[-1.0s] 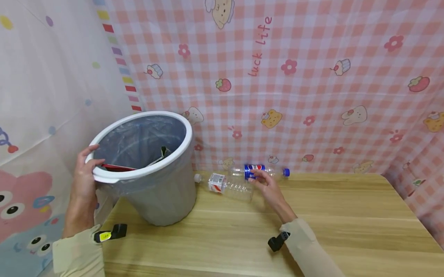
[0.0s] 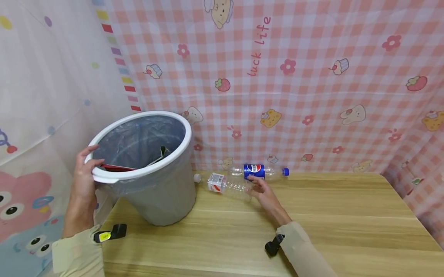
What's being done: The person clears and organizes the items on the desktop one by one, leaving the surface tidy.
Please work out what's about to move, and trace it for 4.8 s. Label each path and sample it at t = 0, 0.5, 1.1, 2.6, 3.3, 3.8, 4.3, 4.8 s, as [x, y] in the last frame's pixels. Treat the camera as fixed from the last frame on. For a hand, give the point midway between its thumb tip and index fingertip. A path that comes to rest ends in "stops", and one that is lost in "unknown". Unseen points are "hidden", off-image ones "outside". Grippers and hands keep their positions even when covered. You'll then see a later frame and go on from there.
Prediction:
clear water bottle with white cap and red-white label: [225, 185] [225, 185] [224, 185] [232, 184] [239, 182] [243, 179] [245, 170] [246, 159]
right hand: [245, 182] [243, 182] [243, 181] [253, 176] [261, 167] [266, 157] [273, 148] [283, 138]

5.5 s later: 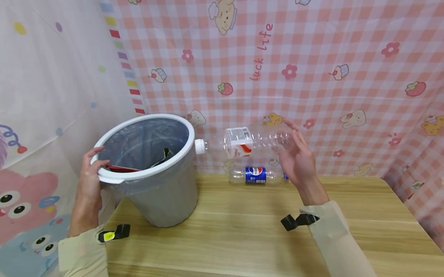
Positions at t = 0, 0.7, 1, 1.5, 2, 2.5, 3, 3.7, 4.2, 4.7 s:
clear water bottle with white cap and red-white label: [246, 142] [222, 127] [217, 123] [206, 121] [190, 121] [174, 126] [161, 133] [162, 143] [145, 152] [145, 152]
right hand: [286, 124] [267, 111] [264, 108] [252, 106] [233, 103] [211, 105] [194, 111] [188, 115] [204, 121] [236, 132]

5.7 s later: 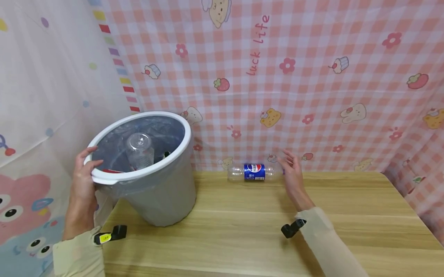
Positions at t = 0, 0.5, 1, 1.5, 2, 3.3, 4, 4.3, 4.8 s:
Pepsi bottle with blue cap and label: [258, 172] [258, 172] [258, 172] [257, 169] [256, 175] [254, 176] [255, 177] [257, 172] [252, 162]
right hand: [278, 153] [285, 162] [281, 167] [279, 167] [273, 168] [269, 175] [270, 173] [272, 171] [268, 159]

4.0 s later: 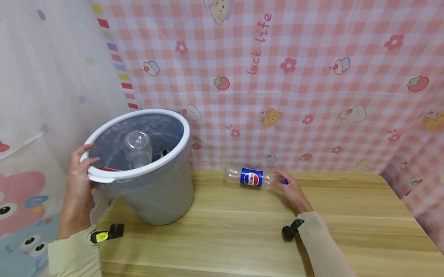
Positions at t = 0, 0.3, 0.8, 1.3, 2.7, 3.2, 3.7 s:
Pepsi bottle with blue cap and label: [255, 178] [256, 173] [252, 162] [251, 153] [241, 126] [220, 118] [200, 115]
right hand: [269, 173] [271, 170] [267, 158] [267, 150] [261, 123] [243, 114] [222, 110]

